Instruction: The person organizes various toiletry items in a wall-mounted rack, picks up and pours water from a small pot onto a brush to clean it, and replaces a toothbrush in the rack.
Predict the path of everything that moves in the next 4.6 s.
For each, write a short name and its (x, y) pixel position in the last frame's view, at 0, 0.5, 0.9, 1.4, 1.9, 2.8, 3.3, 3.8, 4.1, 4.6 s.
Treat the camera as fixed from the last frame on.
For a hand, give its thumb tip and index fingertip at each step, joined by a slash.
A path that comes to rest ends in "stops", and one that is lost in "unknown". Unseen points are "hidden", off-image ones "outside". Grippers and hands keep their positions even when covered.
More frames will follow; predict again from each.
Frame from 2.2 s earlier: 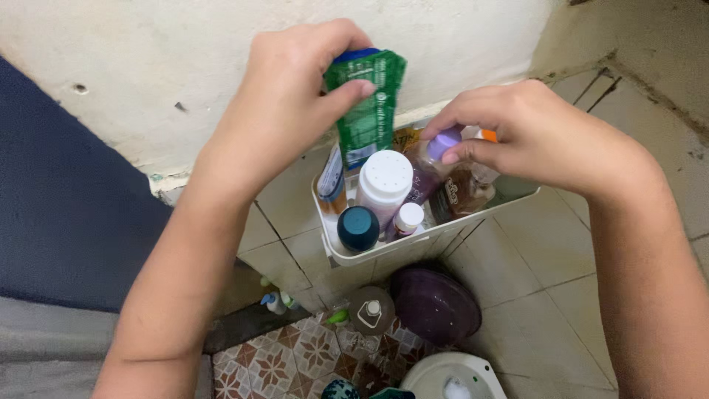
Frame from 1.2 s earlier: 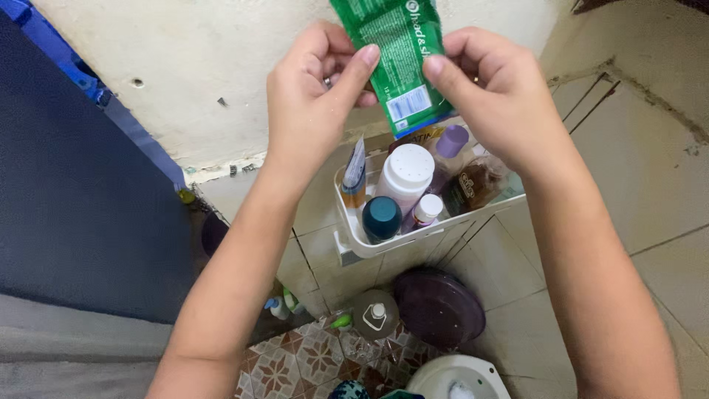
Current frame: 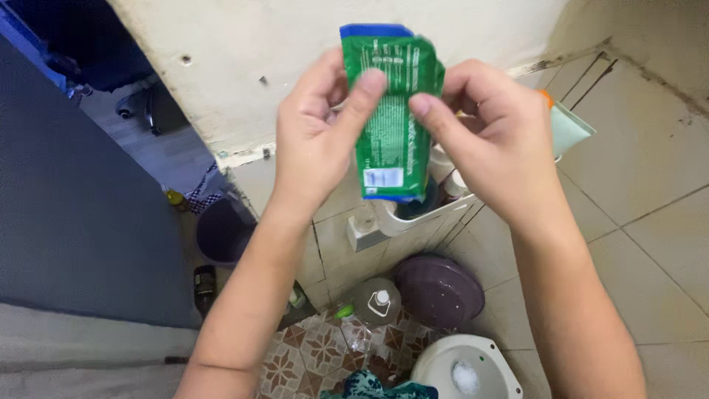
green shampoo sachet: (390, 113) (316, 150) (323, 220) (328, 226) (324, 235) (312, 208) (327, 212) (367, 193) (365, 167) (437, 85)
torn green shampoo sachet: hidden (409, 142) (381, 171) (395, 190) (402, 195) (413, 186) (387, 220) (414, 218) (491, 195) (549, 106)
left hand: (373, 83)/(384, 63) (279, 101)/(305, 107) (337, 148)/(357, 166) (343, 159)/(351, 188) (345, 172)/(373, 177) (320, 164)/(345, 165) (319, 160)/(338, 175) (377, 213)/(378, 175) (371, 177)/(369, 153) (448, 102)/(439, 96)
right hand: (418, 100)/(426, 99) (438, 122)/(437, 113) (388, 151)/(404, 127) (373, 192)/(398, 145) (394, 179)/(377, 179) (388, 238)/(389, 219) (371, 265)/(360, 251) (422, 255)/(394, 236) (454, 251)/(443, 224) (501, 145)/(506, 126)

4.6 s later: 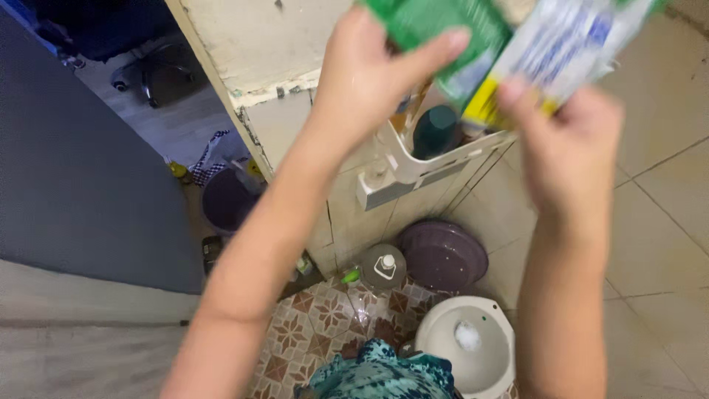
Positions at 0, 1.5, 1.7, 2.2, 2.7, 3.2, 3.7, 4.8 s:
green shampoo sachet: (443, 28) (424, 37) stops
torn green shampoo sachet: (559, 47) (366, 82) (249, 156) (177, 213) (212, 182) (202, 128) (226, 104) (261, 119)
left hand: (453, 48)/(443, 44) (336, 30)/(331, 8) (183, 110)/(198, 108) (137, 205)/(137, 196) (197, 193)/(186, 191) (194, 138)/(186, 137) (223, 104)/(219, 102) (257, 115)/(254, 113)
right hand: (509, 92)/(513, 73) (394, 151)/(389, 116) (310, 207)/(304, 176) (233, 287)/(221, 246) (258, 267)/(252, 234) (218, 181)/(219, 161) (225, 135)/(223, 118) (251, 135)/(252, 121)

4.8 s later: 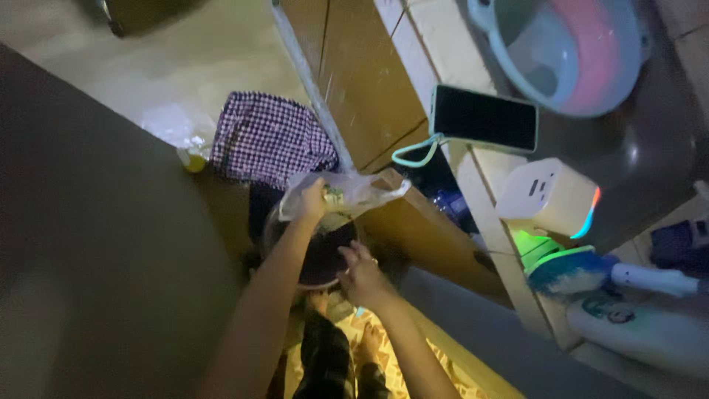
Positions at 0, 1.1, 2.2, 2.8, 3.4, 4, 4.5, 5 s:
left hand: (328, 192)/(324, 184) (293, 363)/(319, 330) outside outside outside outside outside outside
right hand: (342, 276)/(342, 248) outside outside outside outside outside outside outside

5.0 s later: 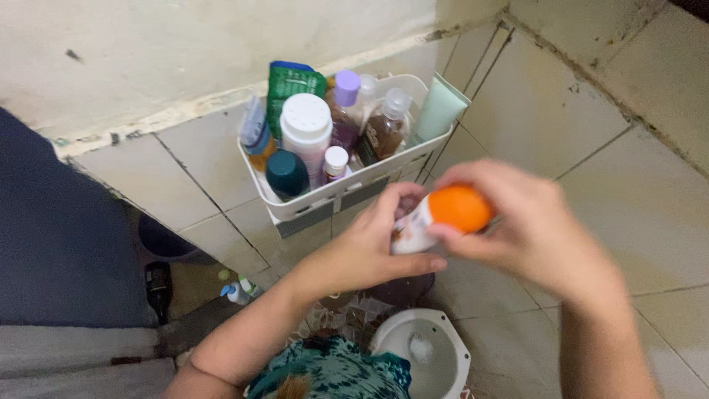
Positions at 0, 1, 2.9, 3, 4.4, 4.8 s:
white bottle with orange cap: (438, 219) (355, 85) (389, 6) (387, 11) (409, 33) (417, 42)
clear bottle with purple cap: (343, 113) (343, 113) hidden (359, 74) (369, 73) (369, 73)
small brown bottle with clear cap: (383, 131) (383, 131) (383, 131) (383, 131) (342, 127) (357, 107)
left hand: (439, 266)/(425, 194) (207, 92)/(181, 28) unknown
right hand: (436, 230)/(449, 181) (378, 96)/(358, 52) (401, 19)/outside (399, 23)/outside (435, 49)/outside (439, 61)/outside

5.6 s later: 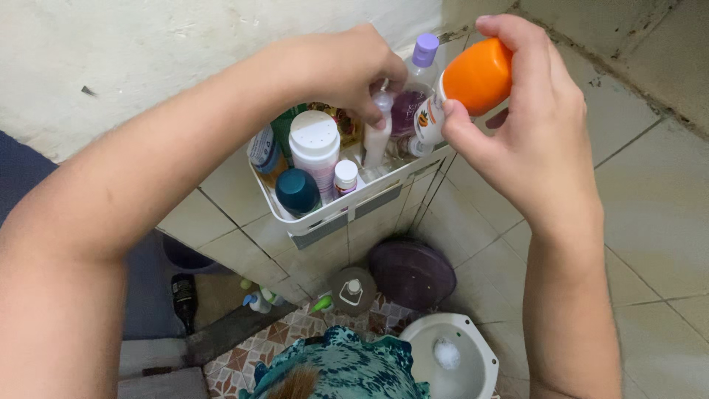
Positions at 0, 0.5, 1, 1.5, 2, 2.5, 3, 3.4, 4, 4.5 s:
white bottle with orange cap: (460, 91) (462, 84) (462, 82) (476, 75) (517, 61) (440, 116) (446, 105) stops
small cream bottle with green label: (377, 135) (373, 126) (375, 141) (378, 128) (382, 114) (386, 94) stops
left hand: (376, 127)/(395, 91) (379, 101)/(361, 76) (392, 118)/(380, 71) (401, 161)/(407, 128) (419, 126)/(439, 105) (418, 95)/(425, 77) (381, 158)/(377, 160) (376, 166)/(375, 172) (388, 177)/(389, 177) (383, 188)/(372, 172)
right hand: (456, 107)/(492, 34) (458, 99)/(494, 28) (459, 99)/(499, 30) (476, 95)/(518, 29) (519, 84)/(581, 29) (438, 126)/(453, 65) (443, 118)/(463, 56) (442, 117)/(464, 54) (436, 113)/(462, 52) (436, 114)/(462, 53)

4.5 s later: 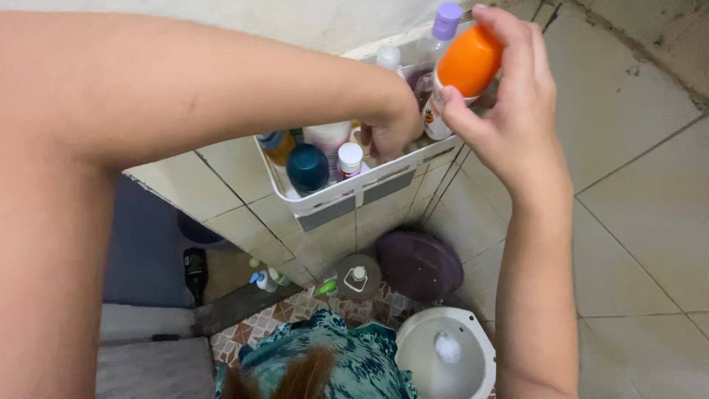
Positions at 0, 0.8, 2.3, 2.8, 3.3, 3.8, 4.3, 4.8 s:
white bottle with orange cap: (459, 80) (462, 76) (454, 68) (453, 76) (444, 88) (441, 83) (424, 88) (415, 99)
small clear bottle with green sticker: hidden (419, 138) (397, 105) (405, 30) (404, 34) (402, 39) hidden hidden
left hand: (390, 170)/(379, 154) (393, 162)/(389, 147) (384, 99)/(381, 72) (371, 6)/(361, 1) unknown
right hand: (451, 92)/(485, 26) (454, 89)/(486, 21) (453, 83)/(478, 19) (442, 90)/(468, 32) (433, 103)/(457, 47) (430, 96)/(453, 39) (418, 103)/(425, 50) (419, 116)/(422, 70)

